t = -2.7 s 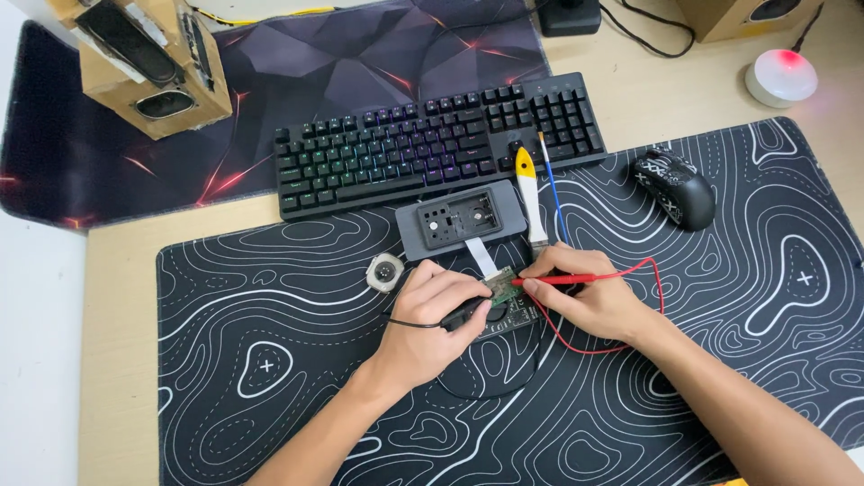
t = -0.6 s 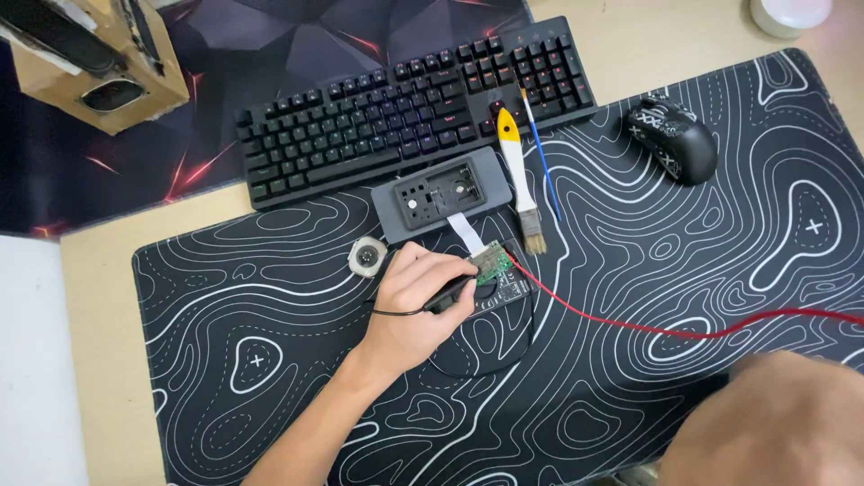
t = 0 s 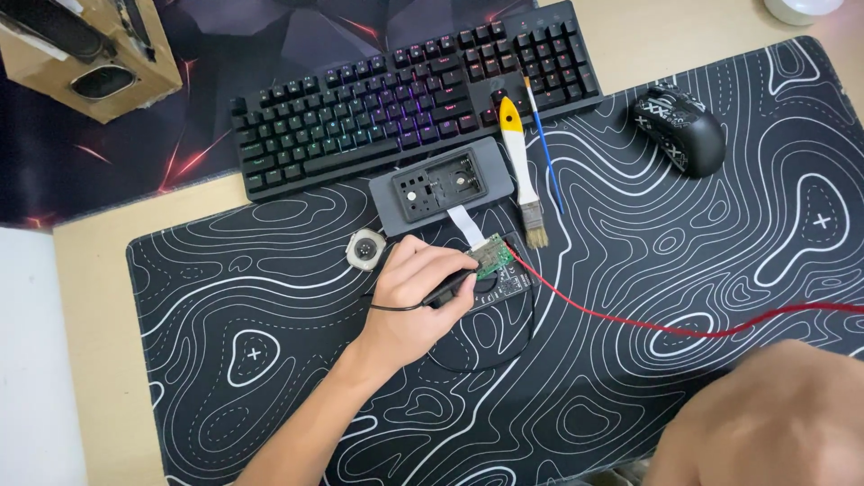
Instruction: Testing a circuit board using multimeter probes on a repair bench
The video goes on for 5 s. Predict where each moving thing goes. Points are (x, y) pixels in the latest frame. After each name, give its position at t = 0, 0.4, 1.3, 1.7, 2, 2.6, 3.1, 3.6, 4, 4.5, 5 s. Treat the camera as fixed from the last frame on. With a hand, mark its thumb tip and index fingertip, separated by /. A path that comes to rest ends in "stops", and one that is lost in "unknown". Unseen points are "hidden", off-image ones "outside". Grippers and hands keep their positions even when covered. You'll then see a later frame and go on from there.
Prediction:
red multimeter probe: hidden hidden (705, 135) (690, 142) (690, 142) (699, 160) (686, 165) (635, 225) (543, 237) stops
black patterned computer mouse: (680, 131) (680, 131) (682, 136) (681, 140) (679, 140) (681, 169) (676, 167) stops
right hand: outside/(848, 440) outside/(849, 458) (660, 153)/(673, 106) (663, 156)/(661, 118) (664, 159)/(662, 122) (666, 180)/(668, 136) (656, 184)/(656, 145) (608, 214)/(593, 187) (513, 250)/(503, 247) (516, 251)/(510, 242) (514, 248)/(509, 241)

